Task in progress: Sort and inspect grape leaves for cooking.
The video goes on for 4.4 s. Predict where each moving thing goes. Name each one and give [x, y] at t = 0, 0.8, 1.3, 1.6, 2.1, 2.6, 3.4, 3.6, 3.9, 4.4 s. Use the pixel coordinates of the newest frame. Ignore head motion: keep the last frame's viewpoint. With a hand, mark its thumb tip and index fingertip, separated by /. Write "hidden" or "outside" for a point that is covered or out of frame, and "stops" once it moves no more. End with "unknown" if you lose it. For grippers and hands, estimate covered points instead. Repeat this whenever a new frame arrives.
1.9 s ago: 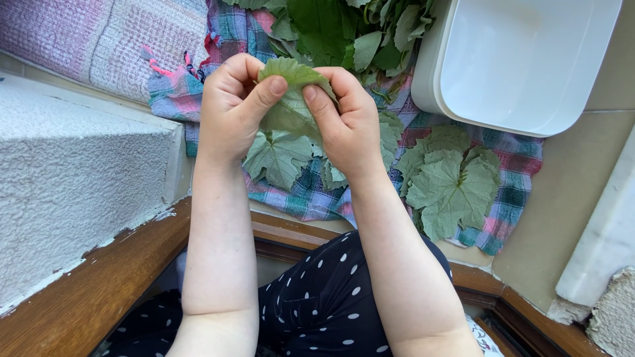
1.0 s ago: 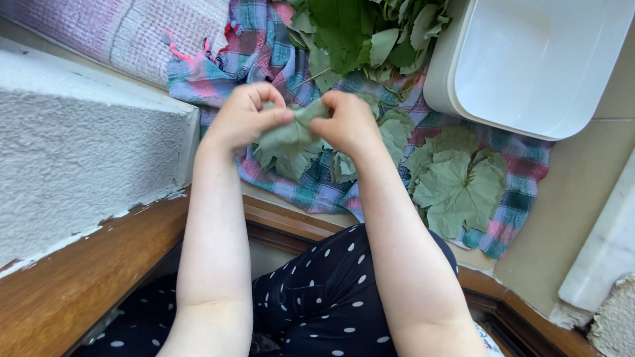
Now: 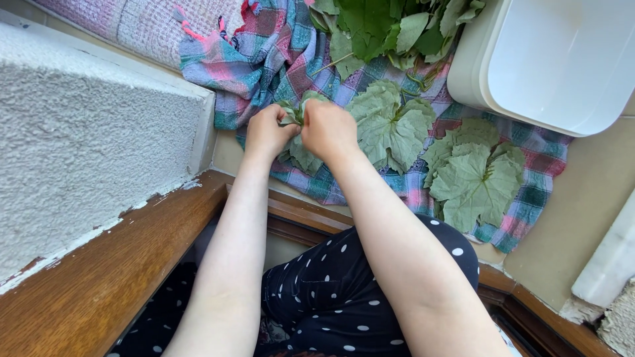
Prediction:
small grape leaf: hidden hidden hidden hidden [345, 46] [336, 77] [309, 139] stops
left hand: [298, 129]/[283, 123] [305, 74]/[296, 73] [397, 23]/[388, 27] outside [353, 19]/[356, 16] [329, 77]/[336, 35] [297, 145]/[292, 127] [295, 137]/[287, 121] [291, 138]/[283, 129] [301, 149]/[291, 128]
right hand: [312, 123]/[310, 119] [318, 117]/[327, 104] [370, 50]/[391, 15] [387, 43]/[408, 11] [374, 50]/[389, 12] [337, 83]/[337, 59] [324, 138]/[326, 128] [326, 132]/[328, 124] [327, 128]/[331, 120] [323, 140]/[327, 109]

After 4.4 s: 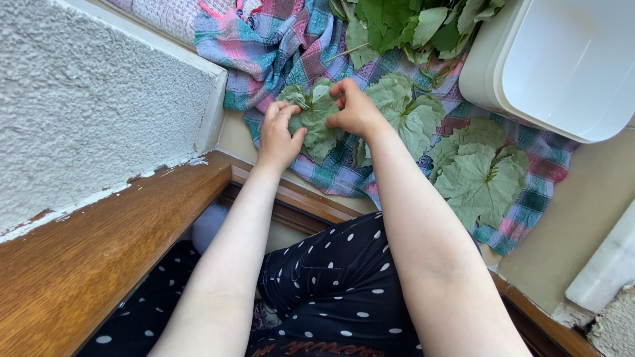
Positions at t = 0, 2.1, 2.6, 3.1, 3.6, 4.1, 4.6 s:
small grape leaf: [315, 123] [333, 120] stops
broad grape leaf: [385, 22] hidden [453, 6] [410, 32] [399, 34] [383, 71] [377, 78]
right hand: [328, 124]/[333, 93] [408, 38]/[432, 9] [383, 48]/outside [402, 36]/[395, 20] [420, 21]/[399, 14] [381, 43]/[395, 15] [368, 58]/[374, 60]

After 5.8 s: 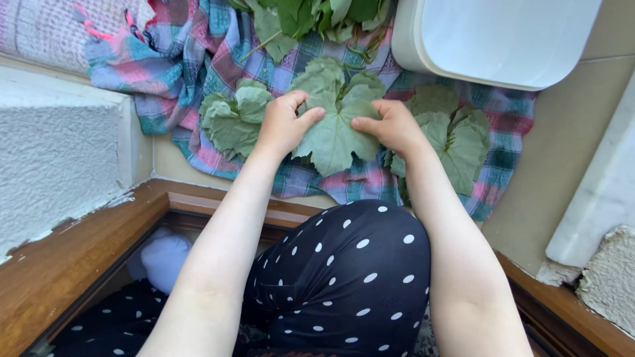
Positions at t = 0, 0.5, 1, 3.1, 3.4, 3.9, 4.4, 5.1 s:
broad grape leaf: [336, 127] [329, 119] [335, 116] [278, 128] stops
small pale crumpled grape leaf: hidden hidden hidden hidden outside [241, 41] [266, 16] [225, 61]
large grape leaf: hidden hidden hidden hidden hidden [258, 91] [217, 33] [249, 7]
left hand: [325, 113]/[319, 106] [313, 95]/[302, 93] [336, 134]/[323, 98] outside outside [246, 53]/[237, 18] [206, 13]/outside [239, 47]/[228, 29]
right hand: [354, 122]/[353, 117] [348, 114]/[356, 114] [345, 114]/[358, 117] [332, 17]/outside [318, 24]/outside [251, 51]/[252, 24] [290, 24]/[283, 12] [246, 63]/[244, 43]

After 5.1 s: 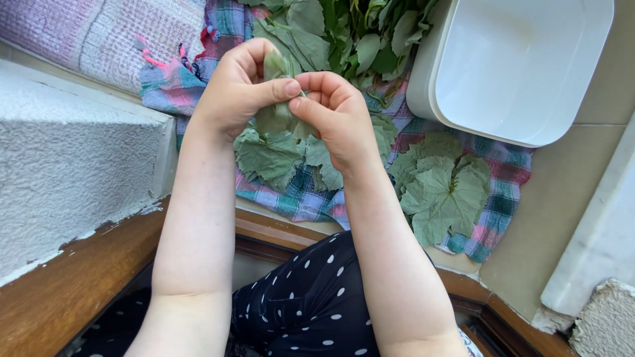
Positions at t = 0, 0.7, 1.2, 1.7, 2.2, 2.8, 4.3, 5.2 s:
small pale crumpled grape leaf: [279, 94] [257, 139] [269, 162] [273, 156] [268, 155] [262, 148] [283, 182] [283, 182]
large grape leaf: [296, 42] [296, 42] [296, 42] [296, 42] [296, 42] [296, 42] [283, 123] [279, 116]
left hand: [296, 85]/[286, 68] [243, 127]/[228, 88] [261, 162]/[256, 141] [255, 148]/[252, 142] [252, 146]/[245, 139] [240, 138]/[235, 134] [276, 92]/[267, 87] [262, 84]/[257, 78]
right hand: [297, 97]/[297, 80] [272, 128]/[278, 93] [284, 158]/[282, 140] [293, 145]/[293, 130] [278, 142]/[286, 132] [276, 177]/[285, 136] [278, 118]/[276, 73] [283, 113]/[281, 63]

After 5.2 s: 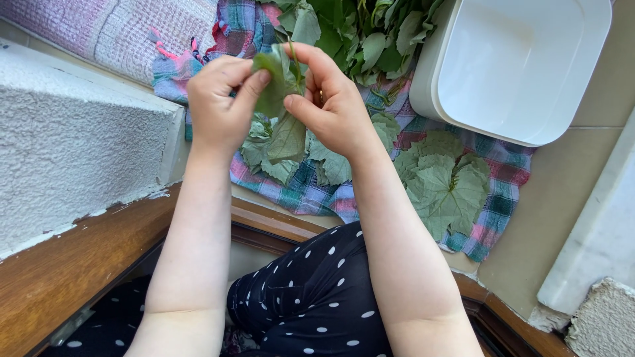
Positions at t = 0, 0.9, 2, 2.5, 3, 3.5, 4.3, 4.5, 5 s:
large grape leaf: [282, 107] [280, 115] [286, 128] [273, 128] [285, 125] [275, 128] [507, 201] [485, 210] [467, 199]
left hand: [267, 73]/[262, 67] [284, 92]/[278, 77] [294, 92]/[288, 89] [277, 89]/[277, 87] [280, 87]/[274, 82] [264, 92]/[259, 82] [481, 162]/[477, 155] [473, 187]/[468, 179] [447, 186]/[445, 177]
right hand: [286, 103]/[287, 53] [291, 89]/[296, 82] [298, 88]/[308, 97] [286, 88]/[299, 96] [286, 93]/[297, 103] [303, 87]/[311, 59] [533, 188]/[523, 181] [499, 207]/[493, 202] [472, 204]/[485, 198]

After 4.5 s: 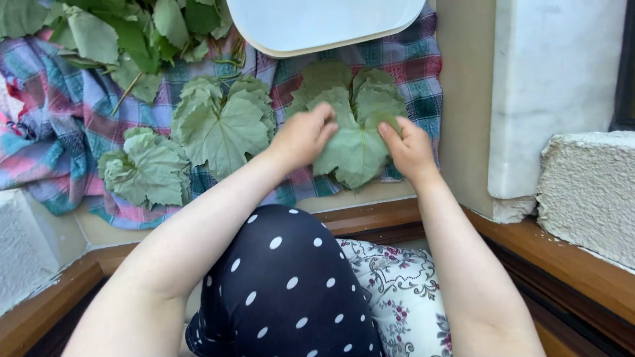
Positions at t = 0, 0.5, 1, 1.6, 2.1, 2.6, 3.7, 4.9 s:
large grape leaf: [355, 137] [350, 132] [346, 134] [308, 141] stops
small dark green grape leaf: hidden hidden hidden hidden hidden hidden outside [73, 195]
left hand: [334, 119]/[329, 111] [332, 125]/[327, 117] [325, 129]/[321, 120] [175, 151]/[175, 147] [91, 109]/[90, 97] [53, 65]/[46, 57] outside [48, 183]/[57, 177]
right hand: [381, 123]/[379, 120] [364, 131]/[376, 118] [333, 149]/[371, 113] [285, 151]/[324, 84] [75, 135]/[39, 59] [34, 144]/outside [8, 113]/outside [55, 160]/[54, 152]

